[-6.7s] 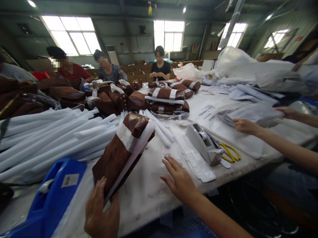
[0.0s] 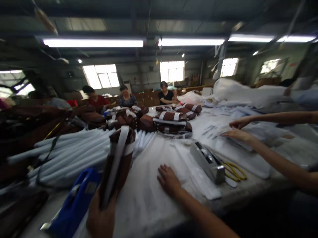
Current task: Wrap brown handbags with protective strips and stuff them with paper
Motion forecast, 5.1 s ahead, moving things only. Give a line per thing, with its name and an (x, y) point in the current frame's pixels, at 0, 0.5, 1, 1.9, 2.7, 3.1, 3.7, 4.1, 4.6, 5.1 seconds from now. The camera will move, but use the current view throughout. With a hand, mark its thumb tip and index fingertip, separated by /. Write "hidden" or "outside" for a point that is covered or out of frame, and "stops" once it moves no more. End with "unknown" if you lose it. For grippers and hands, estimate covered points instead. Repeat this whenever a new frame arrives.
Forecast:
brown handbag with white wrapping: (118, 165) (118, 152) (118, 145) (160, 154) (169, 179) (167, 177) (160, 169) (162, 172) (171, 180) (171, 182)
white protective strip: (166, 162) (144, 154) (144, 154) (144, 154) (144, 154) (144, 154) (144, 154) (144, 154) (144, 154) (155, 157)
left hand: (116, 186)/(105, 177) (111, 186)/(97, 179) (112, 193)/(91, 184) (141, 191)/(142, 180) (159, 209)/(166, 200) (159, 207)/(165, 197) (152, 195)/(157, 188) (155, 197)/(159, 191) (161, 212)/(167, 203) (160, 214)/(168, 206)
right hand: (161, 176)/(159, 168) (147, 212)/(145, 191) (156, 194)/(158, 177) (158, 207)/(151, 195) (165, 158)/(163, 162) (164, 158)/(161, 161) (155, 156)/(154, 158) (154, 154)/(155, 155) (154, 147)/(156, 147) (159, 163)/(168, 164)

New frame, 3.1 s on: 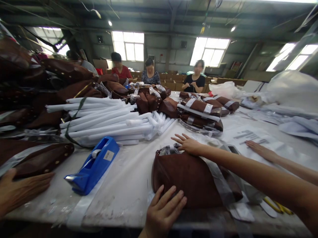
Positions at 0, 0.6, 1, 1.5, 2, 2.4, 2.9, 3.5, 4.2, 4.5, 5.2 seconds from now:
brown handbag with white wrapping: (194, 179) (185, 166) (187, 169) (198, 184) (199, 188) (198, 187) (197, 187) (197, 186) (197, 187) (199, 188) (197, 177)
white protective strip: (169, 144) (169, 144) (169, 144) (169, 144) (179, 150) (179, 152) (177, 150) (176, 153) (168, 152) (167, 150) (178, 163)
left hand: (178, 208)/(187, 201) (171, 191)/(178, 186) (174, 194)/(180, 190) (180, 216)/(189, 209) (180, 219)/(190, 212) (180, 218)/(189, 213) (180, 216)/(188, 211) (180, 217)/(188, 213) (181, 215)/(189, 211) (182, 215)/(191, 210) (179, 204)/(188, 198)
right hand: (183, 151)/(179, 153) (173, 145)/(171, 147) (175, 143)/(175, 146) (178, 137)/(179, 138) (180, 156)/(188, 160) (179, 154)/(185, 166) (177, 159)/(184, 159) (179, 160)/(185, 162) (171, 158)/(170, 149) (167, 150)/(168, 153) (177, 166)/(172, 168)

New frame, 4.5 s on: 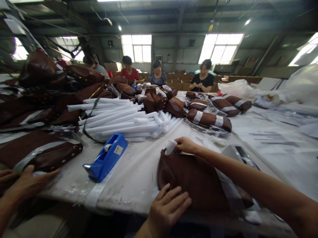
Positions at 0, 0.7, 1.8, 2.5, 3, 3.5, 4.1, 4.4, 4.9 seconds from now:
brown handbag with white wrapping: (200, 182) (199, 172) (198, 169) (200, 171) stops
white protective strip: (171, 146) (177, 155) (177, 169) (179, 170) (180, 170) (180, 168) stops
left hand: (183, 204)/(192, 200) (181, 195)/(190, 190) (178, 195)/(183, 191) unknown
right hand: (171, 147)/(172, 149) (180, 160)/(175, 162) (196, 197)/(185, 191) unknown

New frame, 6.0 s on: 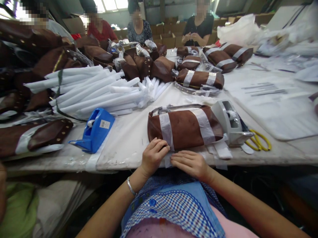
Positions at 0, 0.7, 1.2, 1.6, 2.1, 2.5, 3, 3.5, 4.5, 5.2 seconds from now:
brown handbag with white wrapping: (184, 129) (183, 128) (183, 126) (182, 127) (178, 129) (178, 128) (178, 129) (178, 130) (174, 125) (179, 129)
white protective strip: (166, 131) (165, 130) (165, 127) (166, 130) (166, 130) (166, 129) (166, 130) (166, 130) (163, 123) (165, 130)
left hand: (166, 149)/(170, 148) (170, 156)/(166, 141) (165, 145)/(162, 133) (164, 143)/(160, 129) (164, 142)/(161, 128) (164, 142)/(161, 129) (164, 142)/(161, 129) (164, 142)/(161, 128) (163, 143)/(157, 125) (163, 142)/(158, 126)
right hand: (178, 166)/(171, 164) (175, 147)/(171, 146) (171, 144)/(171, 143) (178, 139)/(179, 137) (244, 122)/(241, 126) (256, 127)/(254, 127) (254, 148)/(249, 147) (257, 157)/(249, 152) (167, 145)/(170, 144) (166, 137)/(160, 121)

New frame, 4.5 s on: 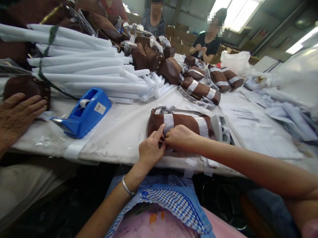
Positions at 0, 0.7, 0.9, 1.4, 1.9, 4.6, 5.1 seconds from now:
brown handbag with white wrapping: (180, 128) (184, 132) (186, 131) (185, 131) (180, 127) hidden hidden
white protective strip: (168, 123) (169, 130) (170, 130) (172, 131) (164, 128) hidden hidden
brown handbag with coiled strap: (171, 69) (171, 69) (171, 69) (171, 69) (171, 69) (172, 58) (170, 82)
left hand: (163, 143)/(163, 123) (165, 141)/(165, 125) (168, 149)/(168, 132) (164, 147)/(165, 133) (153, 133)/(137, 113) (179, 46)/(177, 50) (164, 91)/(163, 90)
right hand: (167, 145)/(170, 145) (169, 137)/(167, 120) (169, 141)/(167, 122) (203, 128)/(208, 118) (211, 131)/(222, 119) unknown

